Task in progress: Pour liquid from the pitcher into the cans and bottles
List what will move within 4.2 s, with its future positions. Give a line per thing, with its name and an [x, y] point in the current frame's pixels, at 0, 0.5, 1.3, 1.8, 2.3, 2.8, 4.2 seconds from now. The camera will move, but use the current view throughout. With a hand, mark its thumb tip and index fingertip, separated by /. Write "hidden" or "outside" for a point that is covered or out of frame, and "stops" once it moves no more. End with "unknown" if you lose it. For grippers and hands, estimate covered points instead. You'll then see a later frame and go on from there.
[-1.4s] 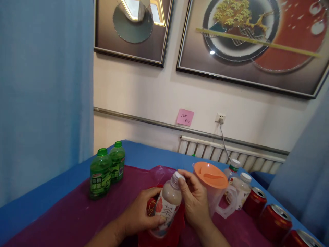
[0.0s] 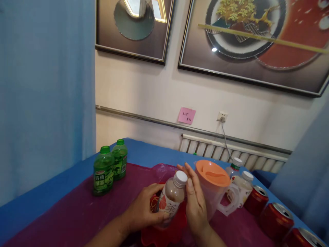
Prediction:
clear bottle with white cap and pink fruit label: [170, 200] [170, 199] [170, 199] [170, 200] [171, 201] [171, 201] [200, 226]
left hand: [167, 218]/[171, 189] [169, 217]/[172, 189] [170, 217]/[172, 189] [169, 218]/[172, 189] [169, 219]/[173, 190] [170, 220]/[173, 191] [166, 200]/[169, 181]
right hand: [190, 180]/[186, 166] [189, 180]/[185, 167] [187, 182]/[186, 169] [183, 184]/[185, 171] [183, 186]/[187, 174] [188, 185]/[186, 172] [207, 201]/[207, 192]

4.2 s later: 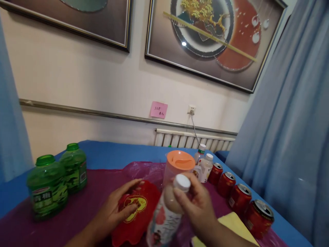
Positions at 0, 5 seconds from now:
clear bottle with white cap and pink fruit label: [167, 215] [214, 182]
green plastic bottle: [48, 189] [139, 182]
left hand: [137, 202]/[140, 182] [140, 191]/[136, 176]
right hand: [173, 191]/[174, 183] [199, 146]/[202, 159]

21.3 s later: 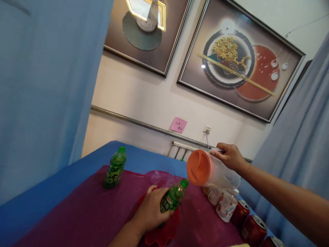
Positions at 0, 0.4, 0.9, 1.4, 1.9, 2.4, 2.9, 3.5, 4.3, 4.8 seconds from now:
green plastic bottle: [172, 199] [172, 199] [172, 199] [172, 199] [172, 199] [172, 199] [172, 199] [172, 199] [172, 198] [169, 192]
clear pitcher with orange lid: [212, 171] [212, 171] [212, 172] [212, 172] [212, 172] [212, 173] [212, 172] [211, 173] [209, 177] [195, 185]
left hand: [170, 214]/[173, 196] [170, 214]/[173, 194] [170, 214]/[173, 196] [170, 214]/[173, 197] [170, 215]/[173, 195] [170, 214]/[173, 196] [170, 215]/[173, 197] [170, 215]/[173, 196] [169, 214]/[173, 194] [169, 199]/[167, 183]
right hand: [209, 151]/[223, 157] [209, 151]/[222, 157] [209, 152]/[223, 157] [209, 152]/[222, 157] [209, 153]/[222, 158] [209, 153]/[222, 158] [208, 153]/[222, 157] [208, 153]/[221, 158] [213, 156]/[222, 165] [212, 175]/[211, 187]

